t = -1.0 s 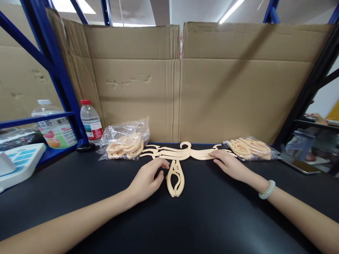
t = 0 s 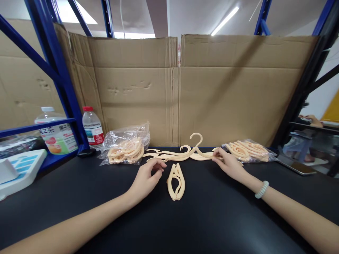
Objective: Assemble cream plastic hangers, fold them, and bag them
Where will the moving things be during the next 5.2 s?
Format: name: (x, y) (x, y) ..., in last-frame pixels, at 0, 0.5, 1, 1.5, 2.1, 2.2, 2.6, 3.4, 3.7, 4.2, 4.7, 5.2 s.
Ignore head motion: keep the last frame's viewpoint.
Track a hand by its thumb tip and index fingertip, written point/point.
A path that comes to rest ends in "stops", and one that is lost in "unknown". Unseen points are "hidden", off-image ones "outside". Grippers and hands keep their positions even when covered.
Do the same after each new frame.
cream plastic folding hanger: (195, 149) (199, 143) (188, 151) (187, 153) (185, 153) (185, 153) (191, 176) (187, 180) (187, 181) (187, 185) (194, 179) (191, 179)
left hand: (160, 171)/(165, 168) (160, 167)/(156, 151) (165, 168)/(167, 154) (165, 163)/(163, 170) (165, 163)/(164, 169) (165, 163)/(164, 169) (168, 163)/(164, 168) (178, 175)/(178, 169) (178, 175)/(180, 169) (179, 176)/(180, 167) (180, 194)/(187, 183) (177, 190)/(185, 183)
right hand: (213, 157)/(213, 157) (215, 155)/(212, 153) (210, 162)/(205, 160) (215, 156)/(211, 154) (216, 154)/(211, 146) (215, 154)/(212, 143) (213, 156)/(211, 152) (198, 187)/(187, 177) (197, 197)/(184, 179) (198, 195)/(187, 190) (200, 188)/(191, 180) (200, 194)/(189, 179)

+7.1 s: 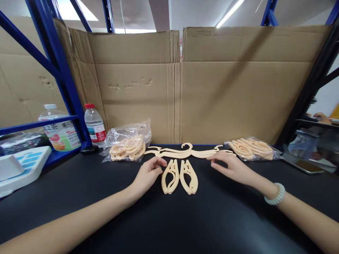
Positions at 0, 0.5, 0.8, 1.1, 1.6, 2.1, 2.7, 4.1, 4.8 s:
cream plastic folding hanger: (190, 152) (190, 152) (189, 153) (190, 154) (191, 155) (194, 145) (191, 146) (187, 150) (189, 170)
left hand: (162, 171)/(166, 165) (163, 172)/(166, 166) (163, 171)/(166, 166) (162, 171)/(166, 166) (163, 171)/(166, 167) (161, 167)/(162, 161) (165, 165)/(160, 149) (167, 165)/(168, 163) (170, 162)/(166, 160)
right hand: (212, 164)/(208, 162) (220, 157)/(214, 151) (218, 160)/(210, 156) (217, 160)/(211, 157) (215, 159)/(213, 161) (217, 155)/(216, 155) (217, 155)/(213, 154) (219, 153)/(213, 148) (215, 153)/(214, 150)

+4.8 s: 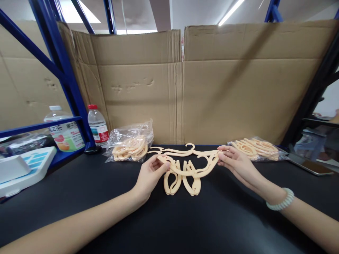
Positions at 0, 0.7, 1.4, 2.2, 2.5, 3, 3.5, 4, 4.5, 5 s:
cream plastic folding hanger: (172, 180) (172, 180) (172, 180) (174, 177) (172, 174) (169, 172) (168, 171) (167, 174) stops
cream plastic folding hanger: (191, 179) (191, 179) (191, 179) (191, 179) (191, 178) (187, 175) (186, 174) stops
cream plastic folding hanger: (193, 171) (189, 178) (188, 178) (208, 173) (209, 177) (205, 177) (203, 175) stops
left hand: (173, 163)/(169, 160) (180, 170)/(178, 162) (181, 171)/(174, 170) (183, 191)/(191, 173) (187, 211)/(197, 185) (184, 202)/(193, 180) (183, 200)/(192, 179) (168, 165)/(169, 164) (163, 166)/(163, 162) (163, 167)/(163, 163)
right hand: (219, 154)/(217, 150) (205, 185)/(192, 172) (206, 193)/(190, 171) (210, 168)/(204, 168) (208, 176)/(204, 173) (210, 194)/(201, 173) (209, 192)/(200, 174) (210, 173)/(206, 169) (212, 171)/(208, 168) (213, 170)/(209, 169)

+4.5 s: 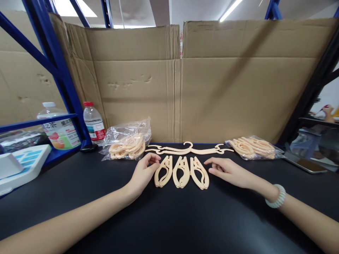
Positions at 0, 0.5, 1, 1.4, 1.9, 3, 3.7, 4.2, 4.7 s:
cream plastic folding hanger: (191, 150) (191, 150) (191, 150) (191, 150) (191, 150) (196, 145) (200, 136) (187, 147) (184, 146)
left hand: (160, 165)/(160, 161) (160, 165)/(160, 161) (161, 165)/(160, 162) (161, 165)/(161, 161) (162, 165)/(161, 162) (160, 165)/(160, 160) (160, 161)/(157, 149) (167, 165)/(168, 149) (167, 163)/(169, 156)
right hand: (209, 169)/(205, 166) (210, 168)/(206, 167) (210, 168)/(207, 168) (211, 167)/(207, 168) (214, 161)/(209, 151) (217, 154)/(217, 155) (220, 150)/(217, 149) (213, 160)/(207, 157) (218, 156)/(214, 153)

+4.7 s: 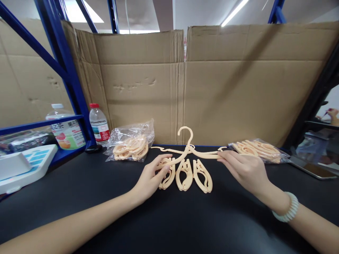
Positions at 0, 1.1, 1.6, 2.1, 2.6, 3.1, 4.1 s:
cream plastic folding hanger: (188, 148) (188, 149) (197, 187) (190, 179) (190, 181) (189, 182) (221, 174)
left hand: (170, 165)/(173, 158) (171, 165)/(171, 159) (178, 169)/(173, 160) (181, 173)/(177, 165) (183, 179)/(185, 166) (182, 176)/(182, 166) (187, 204)/(196, 183)
right hand: (222, 159)/(218, 156) (220, 158)/(218, 150) (218, 160)/(222, 160) (204, 187)/(193, 181) (205, 192)/(191, 182) (204, 192)/(193, 187) (216, 174)/(219, 174)

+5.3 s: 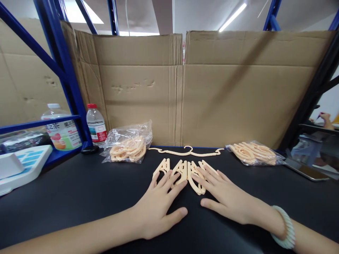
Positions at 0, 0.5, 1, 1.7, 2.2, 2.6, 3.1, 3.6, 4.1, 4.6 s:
cream plastic folding hanger: (197, 178) (192, 172) stops
cream plastic folding hanger: (190, 152) (190, 152) (190, 152) (190, 152) (190, 152) (190, 152) (190, 152) (194, 152) (201, 139) (194, 144)
left hand: (185, 211)/(188, 181) (184, 202)/(185, 175) (180, 200)/(183, 174) unknown
right hand: (202, 203)/(192, 176) (195, 185)/(189, 168) (206, 193)/(194, 172) (198, 188)/(192, 171) (196, 189)/(192, 171) (200, 178)/(194, 163) (213, 159)/(209, 152) (214, 158)/(215, 161) (220, 153)/(221, 157) (220, 155)/(221, 159)

